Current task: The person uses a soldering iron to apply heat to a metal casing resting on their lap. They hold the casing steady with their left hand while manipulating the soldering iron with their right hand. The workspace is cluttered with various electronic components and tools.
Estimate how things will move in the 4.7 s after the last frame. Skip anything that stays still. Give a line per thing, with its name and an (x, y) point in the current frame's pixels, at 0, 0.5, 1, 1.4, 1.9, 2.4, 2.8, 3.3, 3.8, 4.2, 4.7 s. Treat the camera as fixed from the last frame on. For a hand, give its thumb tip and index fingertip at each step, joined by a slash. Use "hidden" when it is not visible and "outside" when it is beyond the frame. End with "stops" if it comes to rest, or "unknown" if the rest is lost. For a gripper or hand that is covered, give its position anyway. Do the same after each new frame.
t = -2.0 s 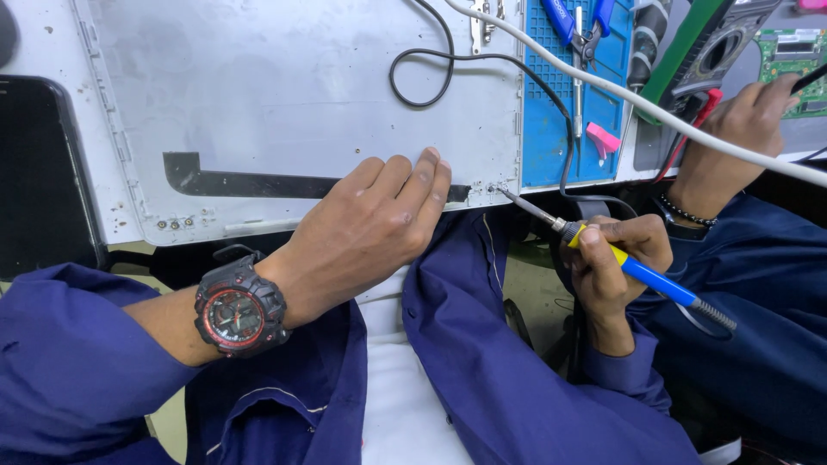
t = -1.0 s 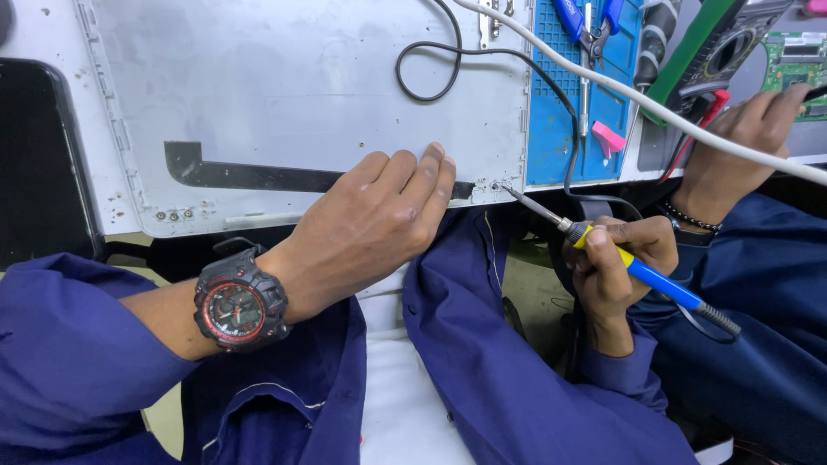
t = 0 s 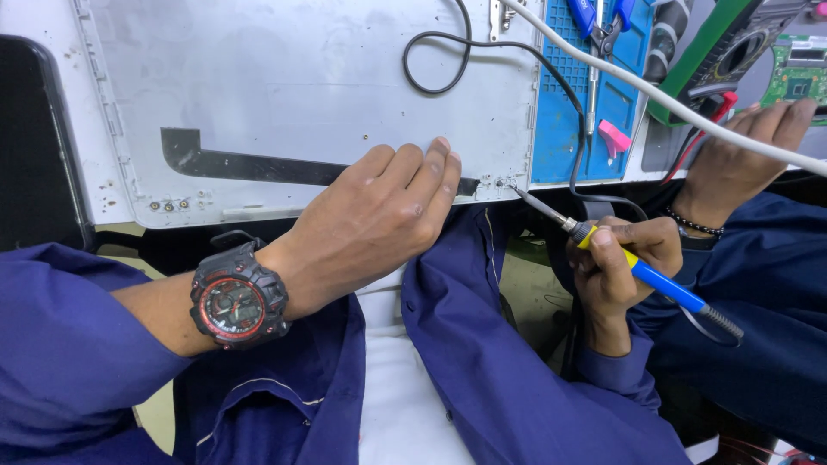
blue and yellow soldering iron: (633, 264) (642, 247) (660, 159) stops
right hand: (600, 229)/(617, 246) (610, 221)/(628, 223) (635, 142)/(626, 162) stops

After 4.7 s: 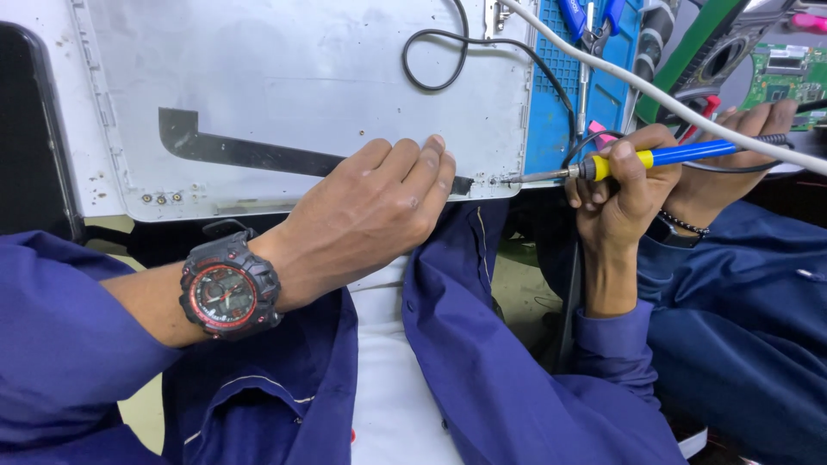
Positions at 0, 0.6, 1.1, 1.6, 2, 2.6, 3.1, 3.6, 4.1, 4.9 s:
blue and yellow soldering iron: (649, 158) (650, 159) (650, 156) (665, 154) (663, 159) (649, 147) (600, 144) (628, 142) (637, 146) (640, 148)
black L-shaped strip: (309, 163) (310, 164) (308, 162) (332, 163) (386, 202) (298, 152) (271, 152) (273, 155) (268, 160) (270, 161)
left hand: (420, 173)/(441, 146) (421, 177)/(442, 149) (420, 176)/(442, 148) (410, 186)/(467, 154) (475, 205)/(501, 172) (388, 157)/(441, 132) (380, 161)/(417, 135) (386, 160)/(418, 137) stops
right hand: (621, 141)/(618, 159) (620, 142)/(623, 162) (622, 141)/(621, 159) (627, 139)/(629, 152) (646, 144)/(633, 152) (621, 140)/(620, 148) (735, 101)/(752, 91) (628, 122)/(625, 133) (692, 95)/(687, 104) (688, 99)/(683, 104)

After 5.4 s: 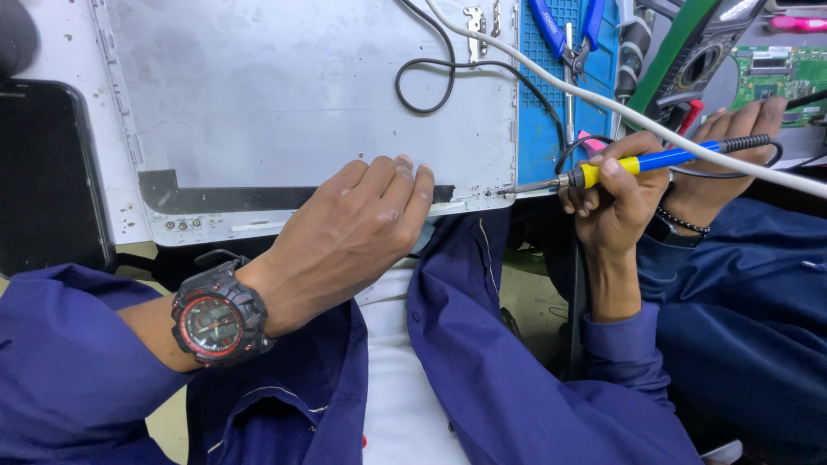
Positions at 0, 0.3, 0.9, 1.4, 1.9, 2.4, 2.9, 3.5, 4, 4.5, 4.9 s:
blue and yellow soldering iron: (634, 164) (634, 166) (636, 166) (633, 165) (638, 164) (647, 162) (650, 167) (650, 178) (646, 188) stops
right hand: (681, 117)/(678, 118) (678, 118)/(674, 118) (689, 114)/(686, 110) (700, 116)/(698, 109) (704, 114)/(700, 106) (713, 115)/(709, 102) (617, 163)/(616, 170) (627, 161)/(620, 170) (629, 173)/(617, 179) (627, 171)/(614, 176) (629, 172)/(622, 177)

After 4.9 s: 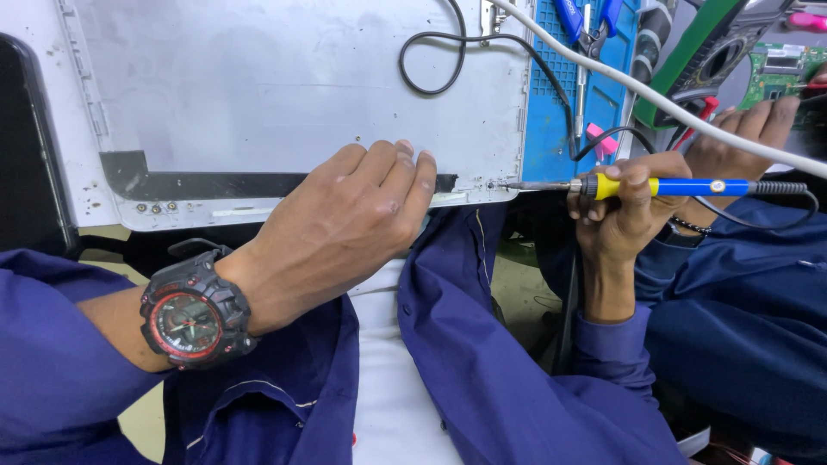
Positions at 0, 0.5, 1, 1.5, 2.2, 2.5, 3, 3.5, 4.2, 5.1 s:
blue and yellow soldering iron: (655, 186) (667, 182) (655, 179) (663, 185) (678, 169) (683, 176) (676, 161) (671, 167) (683, 164) (680, 172)
black L-shaped strip: (273, 185) (292, 180) (453, 61) outside (535, 118) (475, 312) (381, 196) (392, 213) (387, 214) (386, 214)
left hand: (399, 175)/(418, 157) (395, 185)/(434, 156) (507, 117)/(540, 97) outside (687, 250)/(653, 162) (636, 271)/(636, 223) (492, 190)/(501, 162) (495, 200)/(499, 164) (484, 204)/(495, 170) (485, 201)/(496, 170)
right hand: (641, 171)/(631, 175) (657, 170)/(626, 178) (660, 154)/(613, 180) (672, 158)/(619, 187) (681, 142)/(635, 174) (689, 145)/(653, 178) (690, 151)/(636, 154) (635, 157)/(630, 162) (649, 153)/(643, 163) (657, 159)/(640, 170)

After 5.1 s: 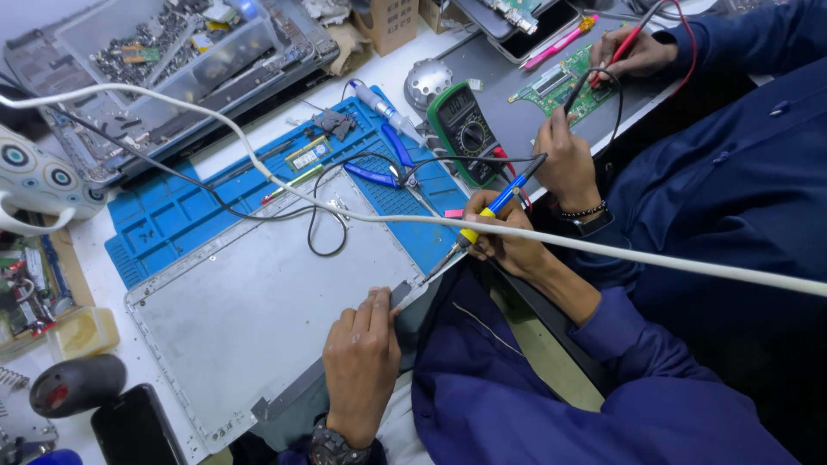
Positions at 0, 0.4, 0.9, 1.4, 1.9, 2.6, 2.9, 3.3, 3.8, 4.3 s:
blue and yellow soldering iron: (490, 212) (493, 211) (490, 210) (493, 215) (487, 226) (487, 226) (483, 226) (484, 229) stops
right hand: (466, 218)/(471, 226) (467, 218)/(473, 225) (466, 213)/(475, 225) (472, 224)/(470, 223) (463, 238)/(464, 234) (462, 241)/(465, 237) (457, 240)/(460, 237) stops

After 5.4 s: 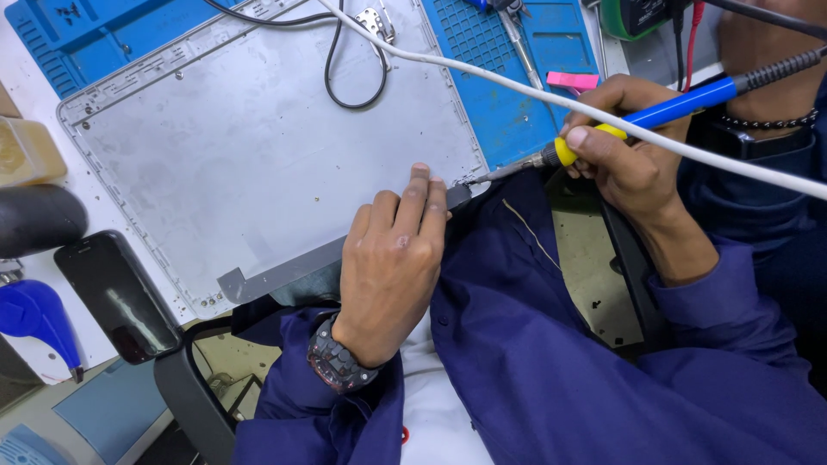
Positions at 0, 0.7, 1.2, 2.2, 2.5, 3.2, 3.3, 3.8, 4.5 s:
blue and yellow soldering iron: (623, 127) (620, 130) (616, 135) (631, 115) (633, 105) (616, 108) (622, 109) (626, 106) (619, 109)
black L-shaped strip: (341, 249) (340, 251) (340, 250) (333, 252) (324, 251) (318, 229) stops
left hand: (435, 204)/(436, 180) (422, 206)/(435, 181) (420, 207)/(434, 182) (431, 205)/(425, 184) (416, 201)/(410, 178) (405, 195)/(403, 172) (402, 194)/(400, 172) (399, 195)/(398, 173) (391, 191)/(393, 176)
right hand: (567, 128)/(571, 129) (565, 129)/(569, 130) (563, 132)/(566, 134) (584, 110)/(579, 115) (581, 131)/(594, 102) (573, 133)/(585, 111) (575, 128)/(591, 115) (575, 112)/(594, 114) (569, 112)/(591, 114)

